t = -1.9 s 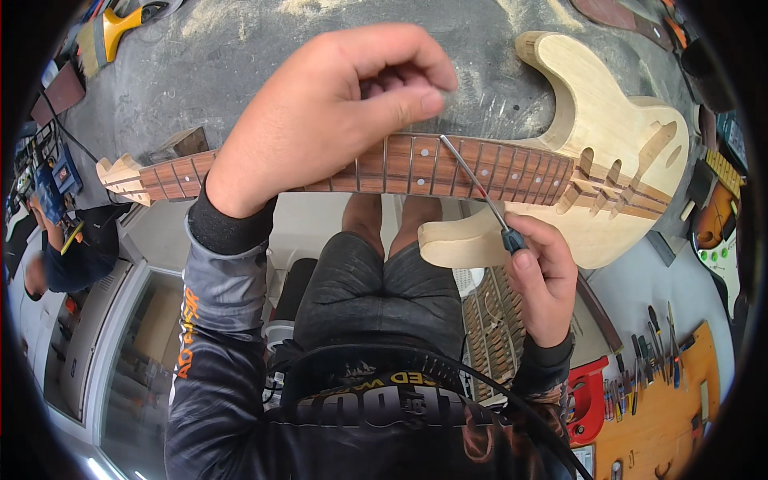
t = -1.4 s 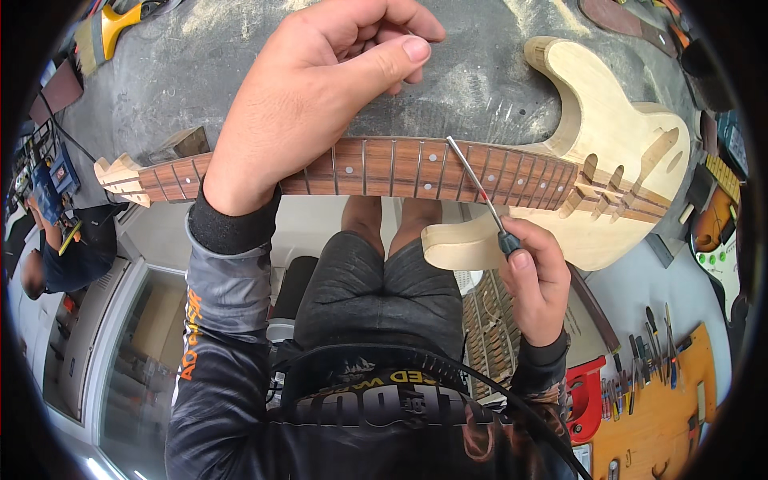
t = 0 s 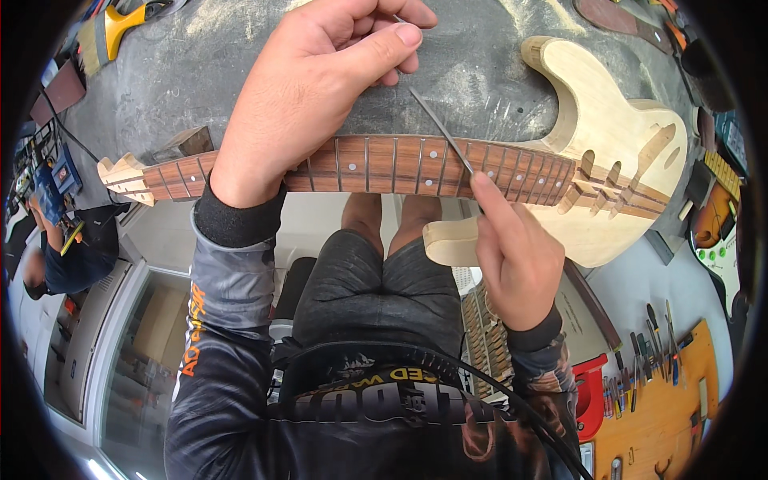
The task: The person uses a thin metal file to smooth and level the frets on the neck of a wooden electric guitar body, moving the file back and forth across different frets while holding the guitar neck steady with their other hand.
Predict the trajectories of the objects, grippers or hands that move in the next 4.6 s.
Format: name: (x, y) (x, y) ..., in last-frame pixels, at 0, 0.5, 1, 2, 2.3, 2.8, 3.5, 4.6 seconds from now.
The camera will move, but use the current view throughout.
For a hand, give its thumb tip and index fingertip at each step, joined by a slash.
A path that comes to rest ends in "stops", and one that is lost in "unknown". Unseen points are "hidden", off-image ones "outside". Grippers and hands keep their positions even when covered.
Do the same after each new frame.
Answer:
thin metal file with dark green handle: (463, 161) (481, 195) (482, 202) (468, 178) (471, 169) (482, 193) (405, 206) (401, 224)
right hand: (489, 227)/(483, 185) (494, 246)/(495, 208) (499, 255)/(491, 224) (485, 233)/(480, 192) (494, 227)/(490, 182) (498, 244)/(494, 208) (444, 260)/(439, 229) (465, 128)/(462, 118)

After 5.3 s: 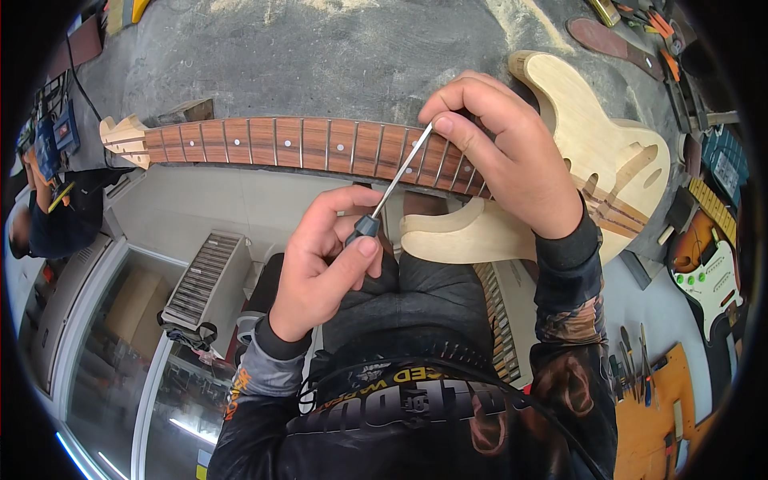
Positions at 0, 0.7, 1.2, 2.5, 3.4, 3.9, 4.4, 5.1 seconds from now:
thin metal file with dark green handle: (383, 202) (396, 172) (384, 191) (487, 185) (472, 197) (434, 158) (448, 166) (344, 181)
left hand: (373, 233)/(371, 191) (365, 215)/(390, 175) (365, 231)/(373, 196) (472, 235)/(466, 207) (404, 89)/(399, 81) (385, 61)/(388, 49) (364, 43)/(367, 19) (324, 206)/(359, 183)
right hand: (446, 118)/(438, 114) (455, 189)/(431, 146) (454, 190)/(430, 145) (446, 248)/(466, 196) (488, 252)/(490, 215) (463, 228)/(456, 188) (463, 230)/(462, 184) (436, 207)/(438, 153)

